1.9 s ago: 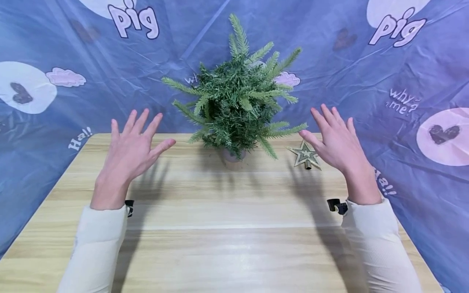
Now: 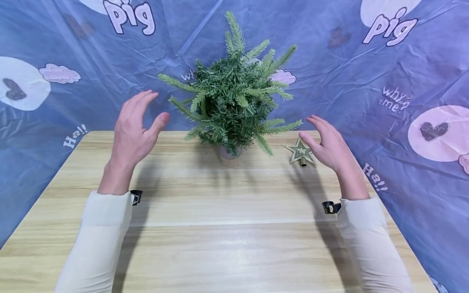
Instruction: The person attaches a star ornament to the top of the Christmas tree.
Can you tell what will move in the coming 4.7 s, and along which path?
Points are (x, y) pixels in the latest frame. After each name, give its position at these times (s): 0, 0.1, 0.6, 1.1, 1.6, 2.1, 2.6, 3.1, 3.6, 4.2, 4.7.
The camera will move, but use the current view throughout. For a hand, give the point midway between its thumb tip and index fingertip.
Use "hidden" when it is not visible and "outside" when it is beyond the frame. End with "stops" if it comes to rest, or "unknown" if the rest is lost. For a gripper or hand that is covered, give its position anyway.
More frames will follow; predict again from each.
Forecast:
left hand: (165, 101) (165, 100) (172, 92) (180, 84) (190, 80) (203, 76) (212, 74) (219, 74) (228, 72) (231, 79) (230, 82)
right hand: (310, 124) (310, 125) (310, 129) (310, 132) (308, 134) (310, 136) (312, 135) (313, 137) (316, 139) (317, 144) (318, 150)

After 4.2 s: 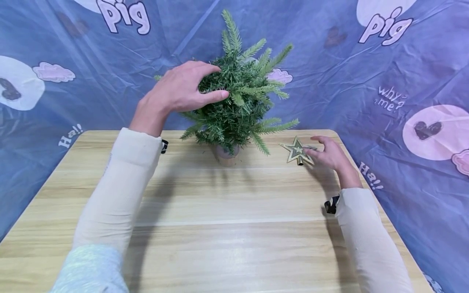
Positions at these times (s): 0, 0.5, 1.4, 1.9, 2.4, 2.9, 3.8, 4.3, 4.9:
gold star tree topper: (297, 151) (297, 151) (297, 151) (297, 151) (300, 149) (301, 148) (301, 145) (305, 138) (304, 127)
right hand: (314, 143) (315, 149) (313, 153) (313, 155) (315, 155) (316, 153) (317, 149) (320, 141) (320, 131)

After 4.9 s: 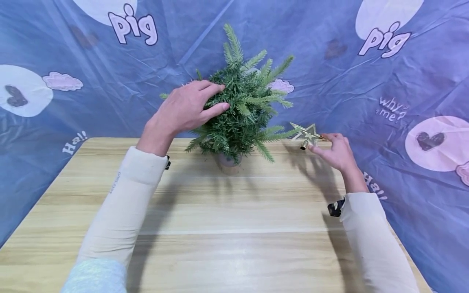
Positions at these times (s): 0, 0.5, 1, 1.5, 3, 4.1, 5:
gold star tree topper: (306, 135) (308, 130) (307, 123) (308, 116) (309, 88) (305, 67) (297, 55)
right hand: (322, 139) (325, 134) (324, 127) (326, 121) (325, 95) (318, 78) (307, 64)

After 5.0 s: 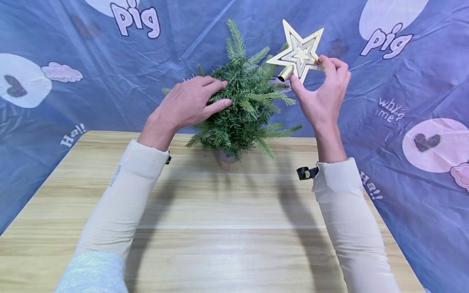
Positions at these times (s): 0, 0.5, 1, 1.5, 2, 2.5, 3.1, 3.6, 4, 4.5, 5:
gold star tree topper: (301, 53) (292, 39) (284, 36) (277, 32) (269, 30) (265, 29) (262, 28) (262, 34) (255, 39) (251, 41) (244, 38)
right hand: (311, 62) (304, 50) (295, 45) (289, 40) (282, 38) (277, 37) (274, 38) (273, 44) (267, 48) (265, 48) (262, 44)

